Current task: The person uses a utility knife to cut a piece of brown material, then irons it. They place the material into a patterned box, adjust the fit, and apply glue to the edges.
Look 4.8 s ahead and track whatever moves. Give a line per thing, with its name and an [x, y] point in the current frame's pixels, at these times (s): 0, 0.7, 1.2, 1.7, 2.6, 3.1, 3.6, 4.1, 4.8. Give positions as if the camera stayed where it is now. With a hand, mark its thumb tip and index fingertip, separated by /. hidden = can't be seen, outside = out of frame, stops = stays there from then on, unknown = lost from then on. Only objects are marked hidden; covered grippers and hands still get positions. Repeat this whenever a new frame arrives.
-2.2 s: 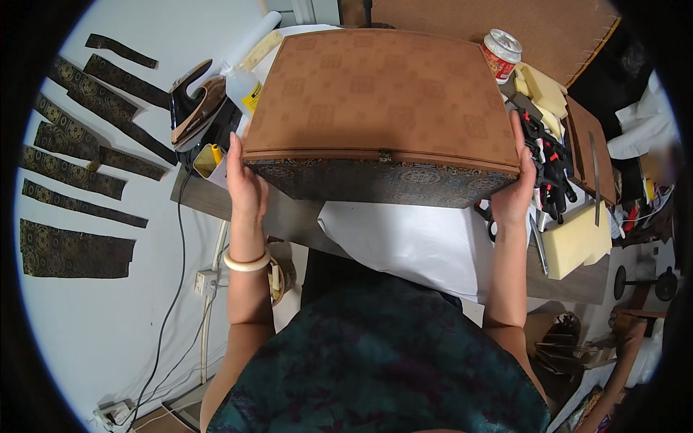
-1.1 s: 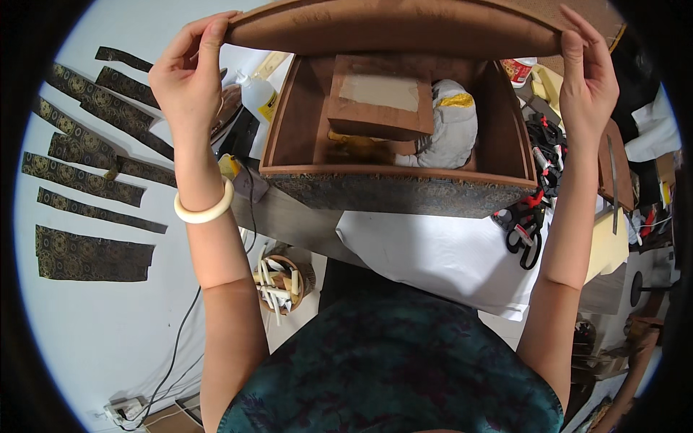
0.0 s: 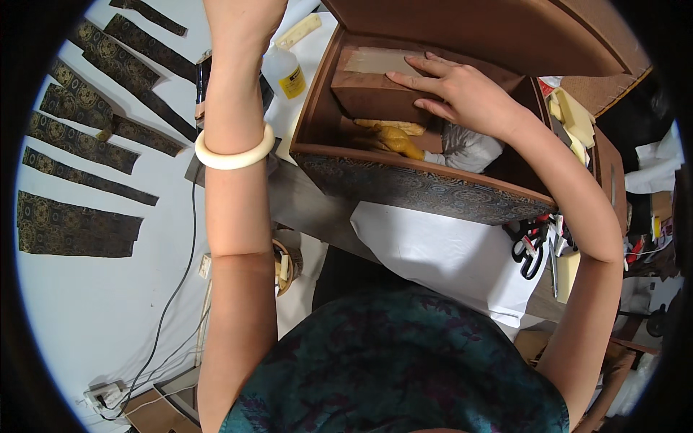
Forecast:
large patterned box with brown hinged lid: [424, 130] [422, 121] [406, 118] [393, 116] [377, 127] [343, 148] [389, 137] [417, 132] [431, 126]
small brown fabric-covered block: [384, 84] [386, 79] [375, 79] [371, 78] [362, 85] [362, 98] [366, 93] [378, 90] [428, 45]
right hand: [418, 97]/[390, 73] [422, 103]/[392, 76] [426, 105]/[395, 77] [431, 107]/[396, 79] [430, 108]/[398, 79] [432, 110]/[399, 78] [432, 106]/[407, 69] [444, 119]/[404, 64] [492, 79]/[474, 3]

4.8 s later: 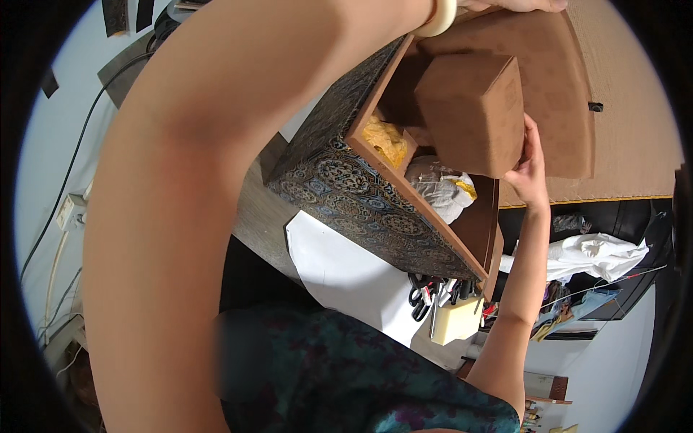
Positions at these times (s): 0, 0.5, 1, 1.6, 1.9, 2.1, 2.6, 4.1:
large patterned box with brown hinged lid: [409, 168] [410, 161] [403, 163] [403, 157] [408, 159] [423, 153] [429, 153] [436, 161]
small brown fabric-covered block: [472, 113] [482, 92] [477, 89] [486, 77] [480, 87] [472, 74] [483, 81] [483, 79]
left hand: [569, 1]/outside [508, 74]/outside [504, 79]/outside [510, 74]/outside [512, 69]/outside outside [501, 28]/outside [465, 58]/outside
right hand: [489, 166]/[514, 106] [505, 145]/[518, 86] [462, 147]/[548, 111] [473, 136]/[531, 94] [470, 139]/[522, 92] [470, 139]/[519, 89] [471, 134]/[517, 82] [477, 125]/[526, 103]

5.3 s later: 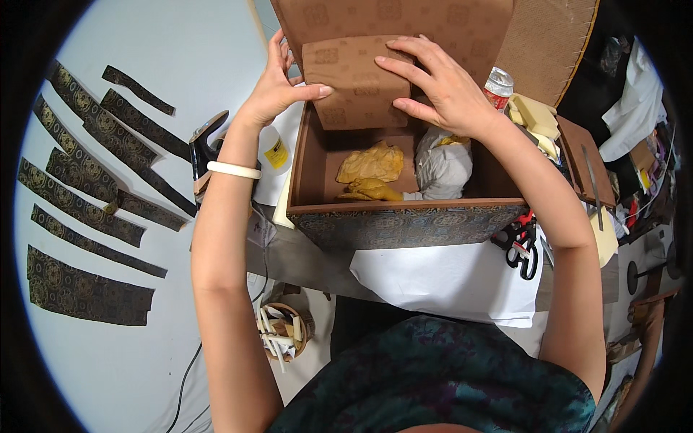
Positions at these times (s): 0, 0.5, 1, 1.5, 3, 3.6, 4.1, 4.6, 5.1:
large patterned box with brown hinged lid: [403, 157] [406, 157] [380, 169] [381, 173] [394, 167] [401, 158] [406, 148] [407, 148] [409, 155]
small brown fabric-covered block: [356, 83] [357, 69] [350, 46] [347, 44] [350, 53] [354, 50] [358, 62] [357, 73] [364, 90]
left hand: [326, 89]/[290, 27] [315, 66]/[290, 23] [302, 23]/[301, 24] [306, 17]/[309, 20] [325, 33]/[329, 48] [321, 19]/[325, 28] [322, 49]/[321, 30] [326, 65]/[321, 36] [328, 99]/[296, 32]
right hand: [397, 101]/[385, 58] [435, 50]/[431, 21] [403, 78]/[389, 5] [399, 78]/[392, 3] [382, 75]/[384, 37] [394, 78]/[397, 9] [403, 96]/[409, 22] [398, 94]/[401, 13] [504, 6]/outside

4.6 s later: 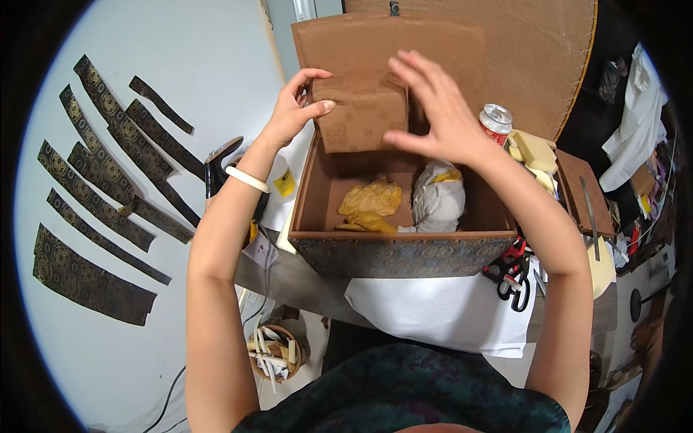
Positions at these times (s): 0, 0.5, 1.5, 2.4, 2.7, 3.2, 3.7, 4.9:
large patterned box with brown hinged lid: [403, 184] [402, 190] [399, 200] [387, 205] [390, 204] [392, 212] [383, 208] [381, 189]
small brown fabric-covered block: [361, 113] [366, 129] [364, 157] [360, 137] [358, 162] [364, 171] [369, 178] [360, 175]
left hand: [333, 105]/[330, 76] [334, 136]/[308, 72] [336, 179]/[277, 100] [340, 156]/[287, 66] [332, 189]/[295, 105] [319, 175]/[333, 149] [324, 121]/[319, 99] [326, 86]/[323, 70]
right hand: [394, 135]/[398, 59] [493, 46]/[493, 30] [390, 196]/[374, 193] [398, 165]/[374, 152] [395, 184]/[375, 184] [391, 211]/[382, 204] [384, 197]/[359, 165] [381, 200]/[351, 171]

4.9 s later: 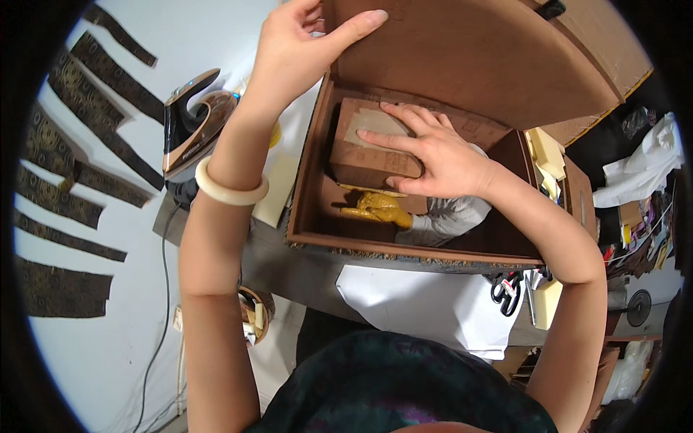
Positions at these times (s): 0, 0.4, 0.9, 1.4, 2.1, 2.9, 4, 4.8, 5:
large patterned box with brown hinged lid: [417, 179] [411, 188] [407, 189] [407, 188] [419, 190] [407, 192] [426, 197] stops
left hand: [372, 16]/outside [367, 7]/outside [379, 11]/outside [376, 49]/[366, 22] [331, 137]/[339, 106] [340, 175]/[348, 131] [326, 219]/[355, 154] [332, 220]/[344, 181] [329, 203]/[343, 183]
right hand: [398, 180]/[366, 136] [394, 169]/[366, 129] [395, 170]/[367, 131] [386, 165]/[373, 130] [435, 256]/[403, 208] [476, 248]/[475, 200] [521, 229]/[529, 197] [456, 246]/[469, 241] [458, 248]/[465, 242]

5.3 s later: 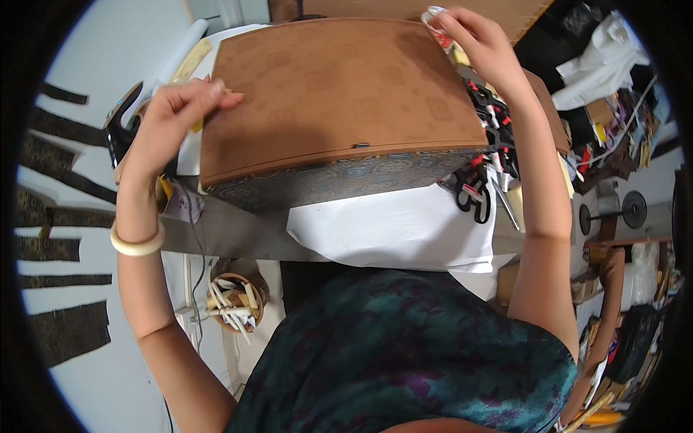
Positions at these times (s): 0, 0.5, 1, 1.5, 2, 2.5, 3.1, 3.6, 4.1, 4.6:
large patterned box with brown hinged lid: [338, 117] [331, 114] [332, 108] [331, 106] [329, 112] [320, 111] [308, 122] [312, 114] [317, 123] [317, 123]
left hand: [216, 101]/[232, 101] [221, 39]/[237, 49] [228, 103]/[226, 94] [231, 57]/[231, 66] [228, 49]/[234, 58] [212, 72]/[218, 76] [219, 63]/[224, 74] [220, 63]/[216, 73] [208, 38]/[207, 42] [205, 32]/[207, 32]
right hand: [439, 21]/[429, 24] [404, 16]/[395, 28] [446, 95]/[442, 62] [417, 36]/[422, 30] [406, 32]/[404, 30] [282, 26]/[289, 19] [219, 54]/[224, 53] [244, 20]/[250, 30] [276, 23]/[275, 33] [274, 24]/[271, 31]

